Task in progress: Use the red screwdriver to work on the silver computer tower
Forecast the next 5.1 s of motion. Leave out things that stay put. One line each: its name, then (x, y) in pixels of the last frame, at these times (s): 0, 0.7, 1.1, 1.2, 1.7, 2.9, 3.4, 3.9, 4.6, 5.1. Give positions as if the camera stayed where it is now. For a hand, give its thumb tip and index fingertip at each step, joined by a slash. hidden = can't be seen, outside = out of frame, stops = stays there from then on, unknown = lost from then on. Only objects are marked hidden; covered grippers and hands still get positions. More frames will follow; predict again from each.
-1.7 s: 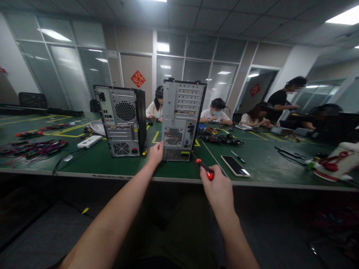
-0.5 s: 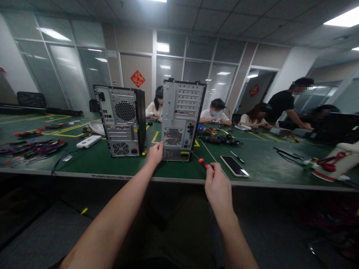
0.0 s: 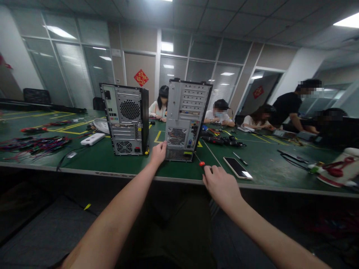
right hand: (205, 173)/(207, 171) (207, 165)/(204, 176) (201, 170)/(208, 173) (202, 171)/(206, 171) (202, 172)/(202, 170) (207, 168)/(206, 173) (203, 174)/(203, 171) (201, 172)/(207, 172) (205, 164)/(204, 171) (203, 170)/(203, 167)

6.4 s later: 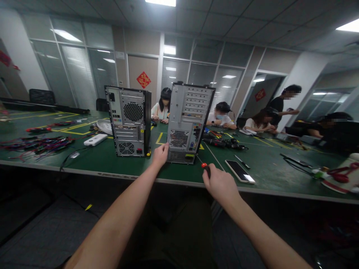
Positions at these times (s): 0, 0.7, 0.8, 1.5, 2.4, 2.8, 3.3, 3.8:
right hand: (206, 171)/(208, 172) (198, 174)/(203, 176) (202, 176)/(203, 176) (209, 166)/(207, 173) (204, 173)/(206, 172) (201, 168)/(204, 173) (203, 166)/(207, 173) (204, 168)/(207, 174)

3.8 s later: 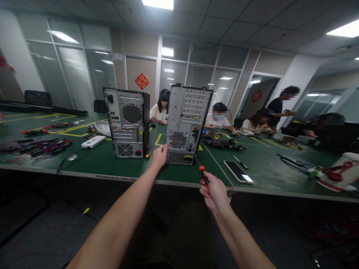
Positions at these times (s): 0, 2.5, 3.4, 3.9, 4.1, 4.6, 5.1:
red and black screwdriver: (203, 172) (178, 169) (178, 171) (178, 173) (179, 172) (181, 182) (178, 182)
right hand: (203, 169)/(206, 175) (179, 173)/(180, 174) (179, 175)/(179, 174) (178, 177)/(178, 174) (179, 176)/(179, 176) (182, 184)/(182, 185) (178, 186)/(177, 184)

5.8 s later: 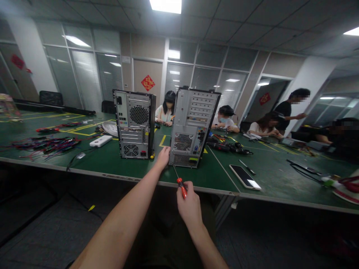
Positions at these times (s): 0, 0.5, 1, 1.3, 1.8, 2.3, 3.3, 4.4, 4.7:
left hand: (169, 148)/(172, 150) (170, 147)/(173, 152) (172, 145)/(173, 154) (175, 146)/(175, 155) stops

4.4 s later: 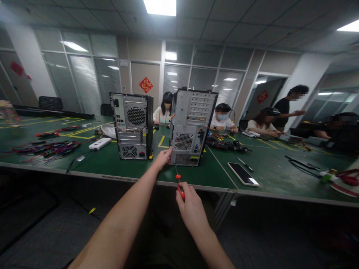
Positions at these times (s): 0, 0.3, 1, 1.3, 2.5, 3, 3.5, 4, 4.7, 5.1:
right hand: (179, 191)/(177, 188) (181, 185)/(180, 187) (181, 186)/(179, 185) (180, 195)/(176, 186) (173, 197)/(173, 185) (178, 190)/(176, 183) (181, 199)/(176, 186) (178, 199)/(176, 190) stops

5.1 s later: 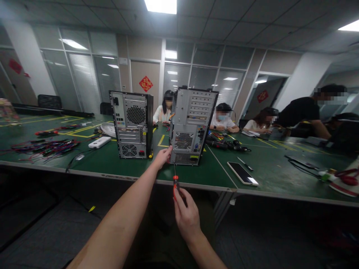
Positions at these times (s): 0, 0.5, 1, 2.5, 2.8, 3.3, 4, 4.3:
right hand: (178, 200)/(173, 188) (177, 193)/(175, 186) (178, 190)/(177, 187) (179, 188)/(179, 184) (179, 191)/(176, 184) (179, 192)/(178, 188) (177, 191)/(177, 190) (182, 193)/(177, 185)

